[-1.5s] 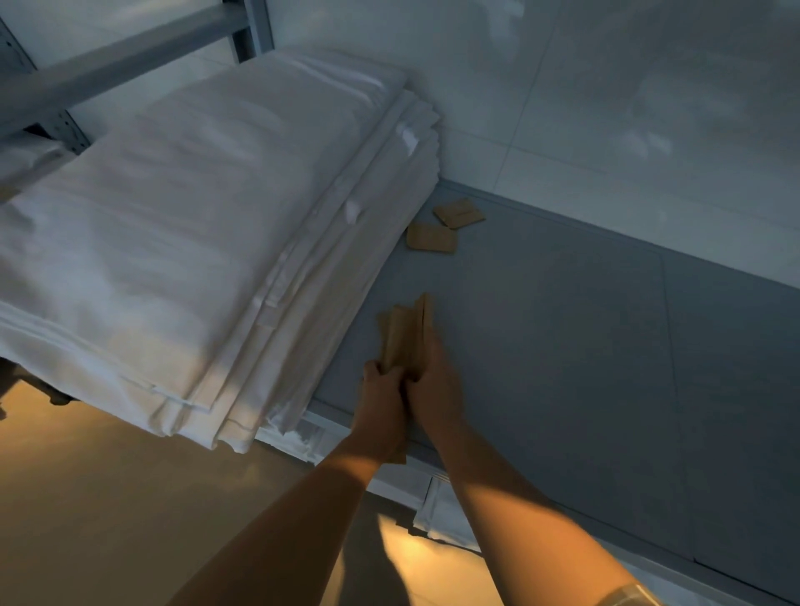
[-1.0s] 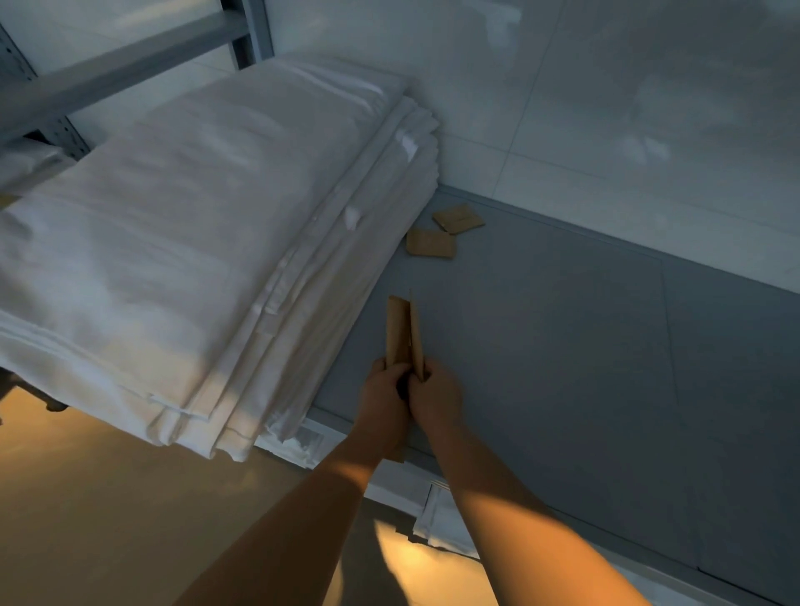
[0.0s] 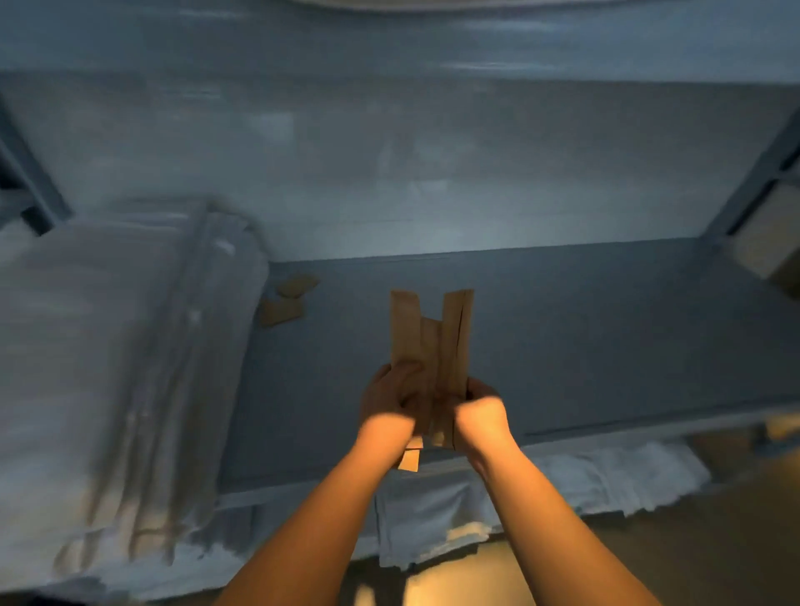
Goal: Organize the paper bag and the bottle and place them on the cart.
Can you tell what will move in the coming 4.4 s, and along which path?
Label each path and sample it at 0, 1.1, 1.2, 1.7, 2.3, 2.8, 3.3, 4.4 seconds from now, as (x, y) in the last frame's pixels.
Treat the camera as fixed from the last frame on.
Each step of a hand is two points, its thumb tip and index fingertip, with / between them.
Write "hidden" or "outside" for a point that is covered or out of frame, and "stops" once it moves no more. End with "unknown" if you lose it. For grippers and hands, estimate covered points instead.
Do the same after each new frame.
long brown paper packet: (406, 356) outside outside outside outside outside outside outside
long brown paper packet: (455, 360) hidden hidden hidden hidden hidden hidden outside
pair of shorter brown paper packets: (428, 381) outside outside outside outside hidden hidden outside
left hand: (412, 394)/(421, 370) outside outside outside outside unknown
right hand: (443, 403)/(433, 392) outside outside outside outside unknown

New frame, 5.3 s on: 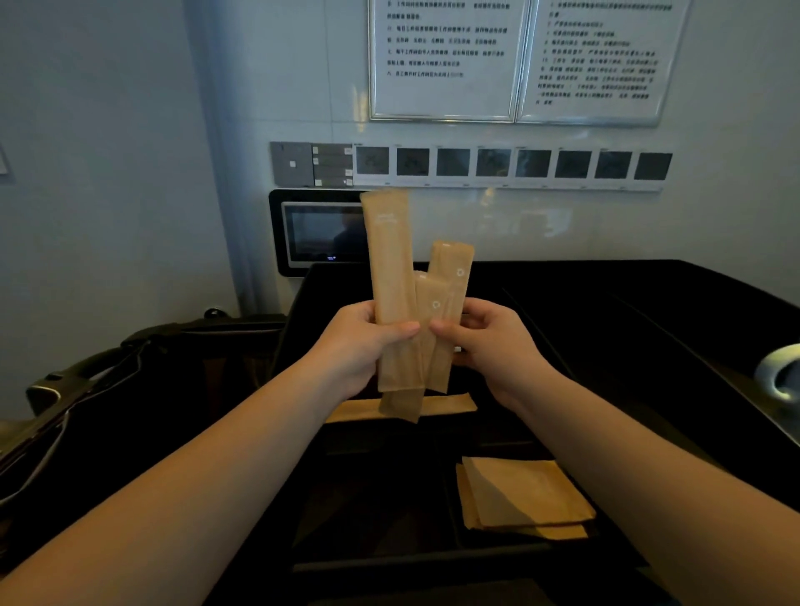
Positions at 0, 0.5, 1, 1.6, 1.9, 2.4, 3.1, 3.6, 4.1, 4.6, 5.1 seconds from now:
long brown paper packet: (394, 294) (372, 293) (342, 267) (342, 281) (350, 290) (379, 307) (393, 361) (402, 395) (402, 400) stops
pair of shorter brown paper packets: (434, 331) (429, 337) (402, 400) (380, 414) (374, 429) (383, 433) stops
left hand: (423, 318)/(415, 298) (400, 318)/(392, 300) (356, 311)/(350, 291) (353, 323)/(352, 307) (361, 333)/(359, 315) (368, 350)/(372, 335) (367, 366)/(376, 356) (355, 399)/(366, 401) (381, 413)/(376, 412) (381, 385)/(367, 354) (396, 448)/(369, 394)
right hand: (429, 320)/(428, 301) (422, 340)/(420, 323) (407, 404)/(412, 393) (389, 406)/(382, 400) (389, 427)/(382, 416) (398, 338)/(396, 317) (435, 359)/(417, 341) (436, 395)/(416, 383) (455, 399)/(418, 379) (437, 384)/(432, 348) (433, 436)/(432, 388)

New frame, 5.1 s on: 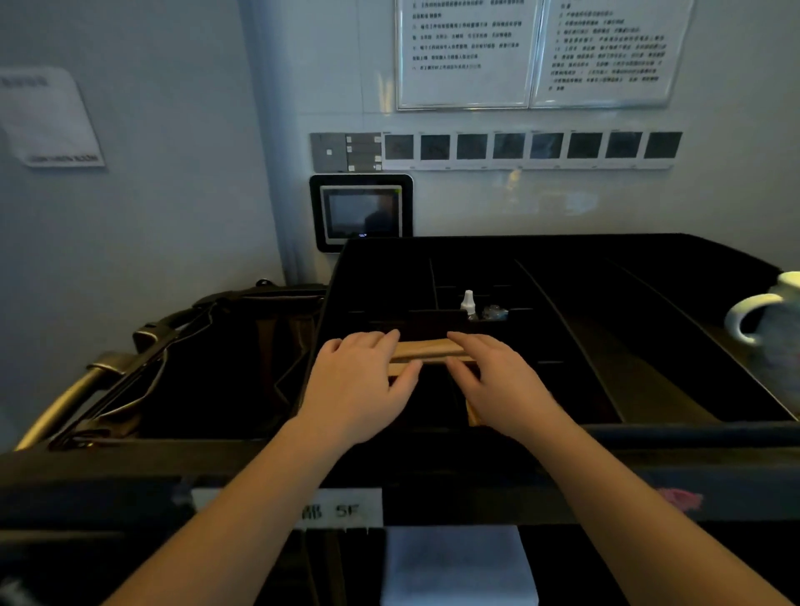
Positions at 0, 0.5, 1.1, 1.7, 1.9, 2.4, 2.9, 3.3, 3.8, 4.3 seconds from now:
left hand: (417, 359)/(396, 328) outside/(345, 566) unknown
right hand: (445, 356)/(445, 324) (447, 593)/(435, 515) unknown

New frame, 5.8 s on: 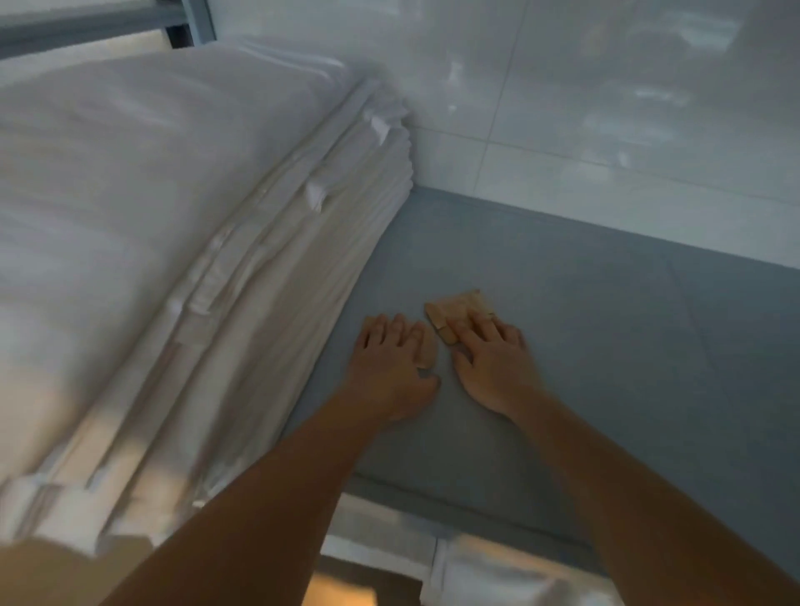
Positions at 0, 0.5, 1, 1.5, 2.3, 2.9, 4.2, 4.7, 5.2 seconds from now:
small brown paper packet: (412, 344) (407, 423) (402, 477) (459, 578) hidden hidden hidden hidden hidden
small brown paper packet: (460, 315) (477, 417) (483, 476) (515, 587) hidden hidden hidden hidden hidden
left hand: (436, 370)/(417, 314) (434, 469)/(419, 386) (407, 546)/(415, 449) outside/(443, 592) unknown
right hand: (454, 348)/(455, 316) (463, 468)/(478, 434) (446, 543)/(467, 451) outside/(513, 569) unknown

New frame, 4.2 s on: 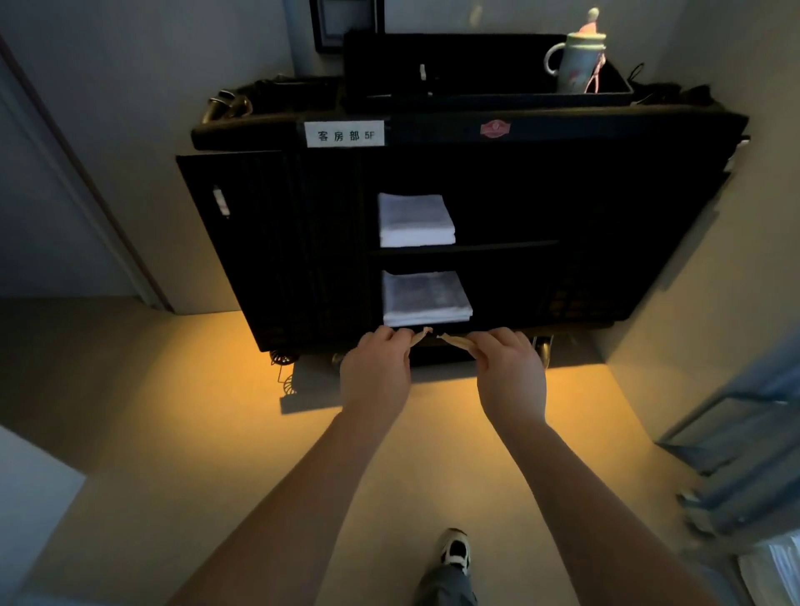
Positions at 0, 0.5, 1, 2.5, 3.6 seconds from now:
small brown paper packet: (418, 337) (440, 167) (429, 83) (370, 62) (383, 77)
small brown paper packet: (459, 342) (474, 170) (459, 87) (379, 78) (380, 96)
left hand: (401, 351)/(405, 339) (431, 172)/(432, 173) (421, 87)/(423, 84) (364, 69)/(366, 54) (373, 77)/(375, 69)
right hand: (483, 352)/(474, 343) (484, 184)/(482, 176) (471, 97)/(467, 90) (388, 84)/(384, 82) (393, 66)/(390, 64)

